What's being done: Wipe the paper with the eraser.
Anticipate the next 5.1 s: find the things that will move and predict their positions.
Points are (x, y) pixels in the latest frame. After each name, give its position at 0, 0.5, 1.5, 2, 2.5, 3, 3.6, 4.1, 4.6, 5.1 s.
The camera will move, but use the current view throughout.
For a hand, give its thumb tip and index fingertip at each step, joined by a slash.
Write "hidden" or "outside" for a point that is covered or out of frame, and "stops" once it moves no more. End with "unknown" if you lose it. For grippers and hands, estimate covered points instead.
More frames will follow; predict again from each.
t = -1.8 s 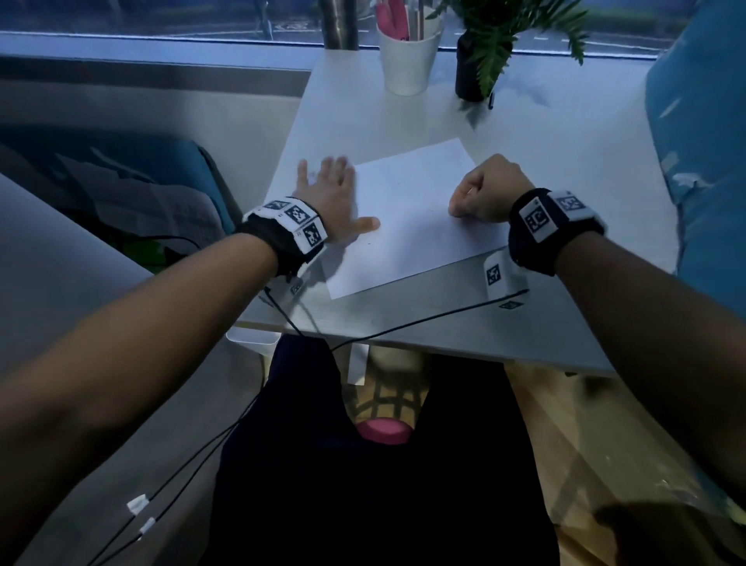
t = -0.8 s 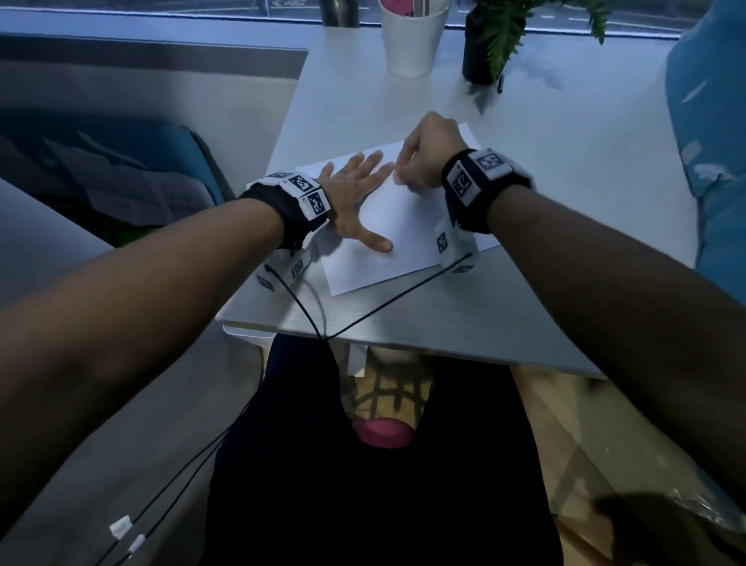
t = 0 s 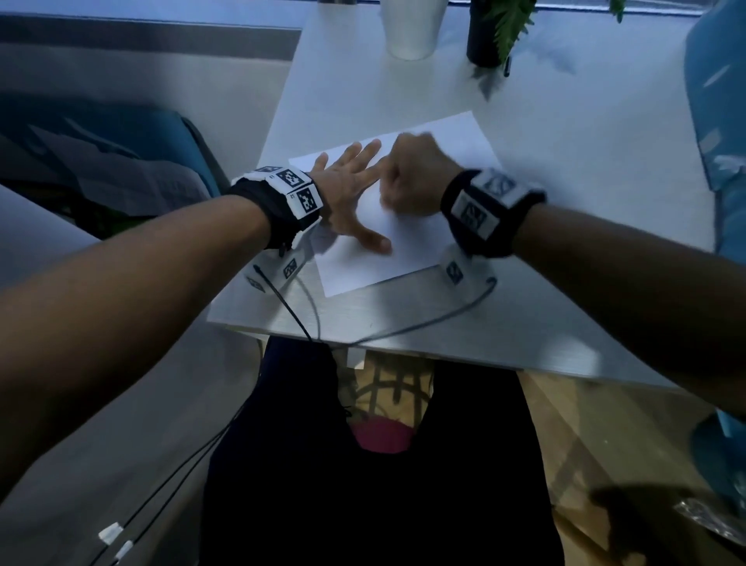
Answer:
small white eraser: hidden hidden (455, 173) hidden hidden hidden hidden hidden (470, 155) (466, 155)
left hand: (388, 252)/(392, 156) (388, 252)/(391, 157) (399, 230)/(391, 156) (398, 244)/(403, 141) (398, 247)/(400, 145) (398, 248)/(400, 147) (397, 244)/(397, 142) (398, 242)/(387, 137) (394, 226)/(370, 136) (402, 206)/(394, 140)
right hand: (391, 181)/(402, 181) (395, 170)/(412, 159) (446, 195)/(449, 188) (419, 146)/(417, 146) (420, 165)/(414, 170) (422, 170)/(416, 168) (408, 154)/(416, 151) (414, 146)/(427, 136) (466, 164)/(460, 167) (454, 167)/(454, 160)

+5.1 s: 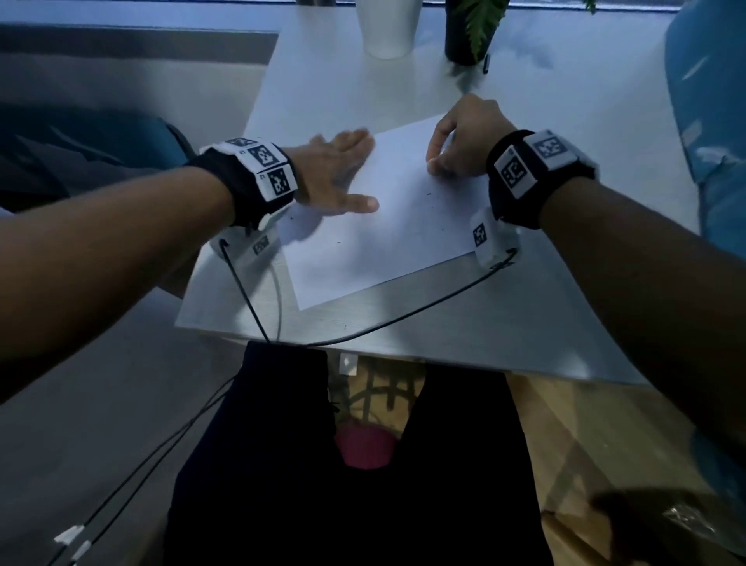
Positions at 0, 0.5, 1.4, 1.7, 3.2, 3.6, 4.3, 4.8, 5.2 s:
left hand: (377, 204)/(369, 138) (378, 225)/(383, 144) (383, 228)/(386, 141) (397, 207)/(385, 136) (335, 263)/(336, 159) (338, 266)/(341, 159) (336, 270)/(340, 161) (335, 259)/(343, 160) (391, 257)/(399, 174)
right hand: (430, 164)/(431, 157) (390, 162)/(399, 153) (399, 163)/(408, 161) (436, 157)/(434, 156) (372, 157)/(377, 148) (357, 173)/(362, 177) (366, 204)/(376, 209) (440, 206)/(442, 207) (423, 219)/(427, 211)

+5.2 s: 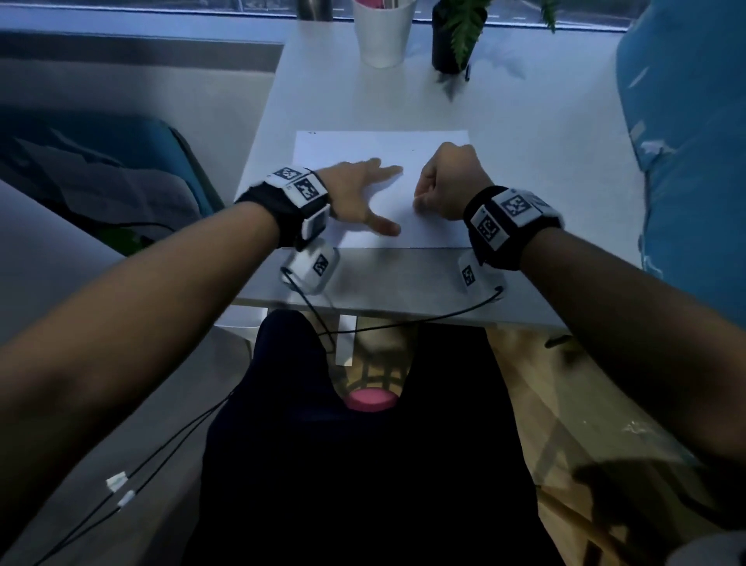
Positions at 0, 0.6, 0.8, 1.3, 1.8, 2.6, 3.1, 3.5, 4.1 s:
left hand: (394, 232)/(398, 164) (396, 247)/(401, 168) (395, 246)/(400, 167) (394, 247)/(399, 170) (396, 248)/(401, 173) (392, 249)/(403, 173) (392, 251)/(394, 183) (390, 250)/(397, 175) (365, 212)/(377, 164)
right hand: (420, 201)/(422, 195) (402, 202)/(401, 210) (409, 193)/(416, 205) (404, 193)/(407, 205) (403, 199)/(413, 206) (400, 212)/(399, 217) (396, 199)/(400, 197) (401, 197)/(405, 197) (450, 191)/(447, 193)

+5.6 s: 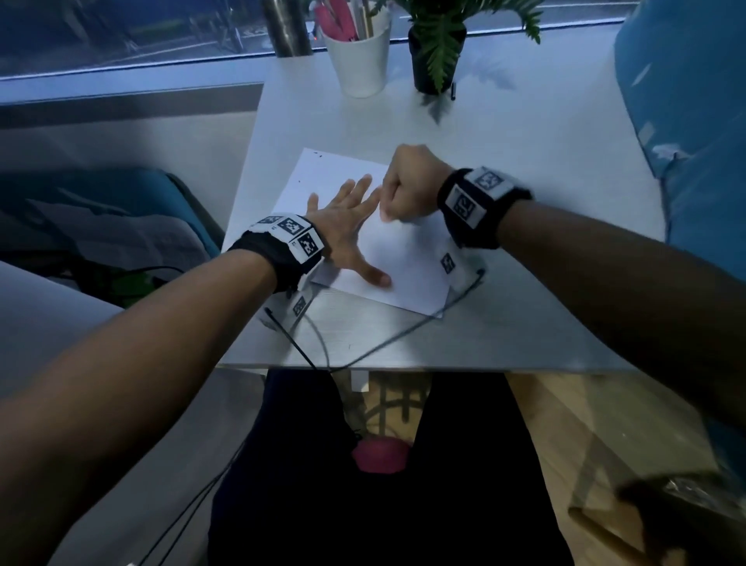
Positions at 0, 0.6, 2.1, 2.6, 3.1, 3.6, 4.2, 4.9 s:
left hand: (390, 286)/(383, 188) (385, 293)/(381, 189) (396, 289)/(406, 190) stops
right hand: (387, 218)/(392, 218) (386, 231)/(398, 232) (414, 200)/(432, 211) (399, 235)/(410, 235) (407, 202)/(424, 201) (414, 197)/(428, 199) (423, 191)/(433, 208) (409, 233)/(420, 246)

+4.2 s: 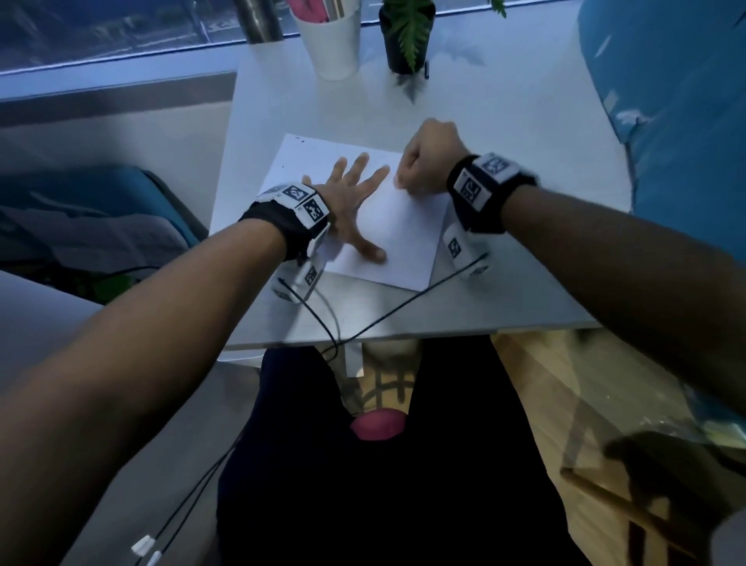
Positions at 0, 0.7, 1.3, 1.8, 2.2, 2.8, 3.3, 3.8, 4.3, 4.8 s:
left hand: (385, 265)/(386, 168) (384, 267)/(388, 168) (379, 270)/(387, 170) (346, 218)/(322, 167) (396, 259)/(415, 211) (401, 254)/(397, 161) (400, 254)/(393, 160) (400, 255)/(393, 158) (370, 235)/(340, 170) (382, 282)/(377, 193)
right hand: (403, 165)/(414, 182) (392, 207)/(404, 220) (396, 210)/(403, 219) (428, 185)/(428, 183) (426, 184)/(425, 182) (418, 175)/(415, 182) (412, 177)/(416, 182) (399, 211)/(400, 215) (423, 193)/(421, 195) (381, 211)/(387, 213)

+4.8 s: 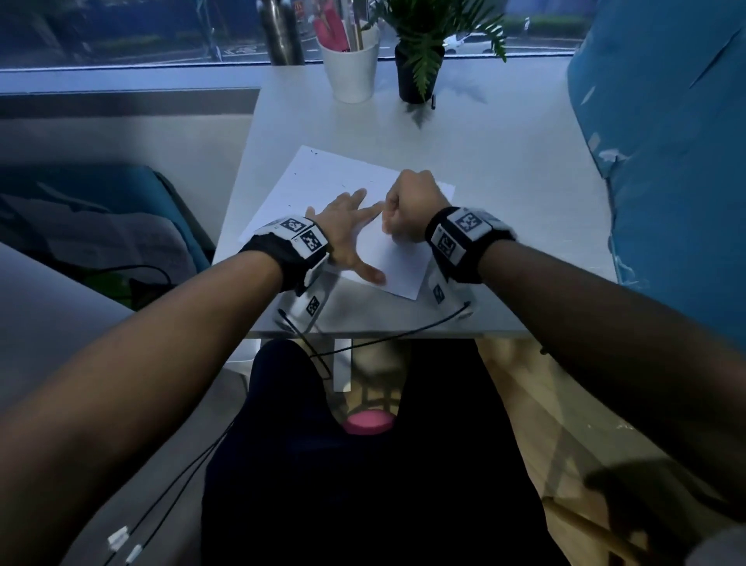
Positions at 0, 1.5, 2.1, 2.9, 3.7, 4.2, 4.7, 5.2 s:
left hand: (383, 283)/(384, 203) (377, 283)/(382, 201) (378, 283)/(385, 201) (380, 283)/(397, 200) (381, 283)/(400, 199) (402, 269)/(400, 216) (394, 256)/(385, 198) (400, 292)/(407, 208)
right hand: (387, 219)/(392, 221) (389, 229)/(402, 244) (392, 230)/(405, 244) (406, 210)/(416, 227) (413, 212)/(419, 210) (431, 218)/(430, 213) (427, 216)/(429, 211) (426, 217)/(424, 212)

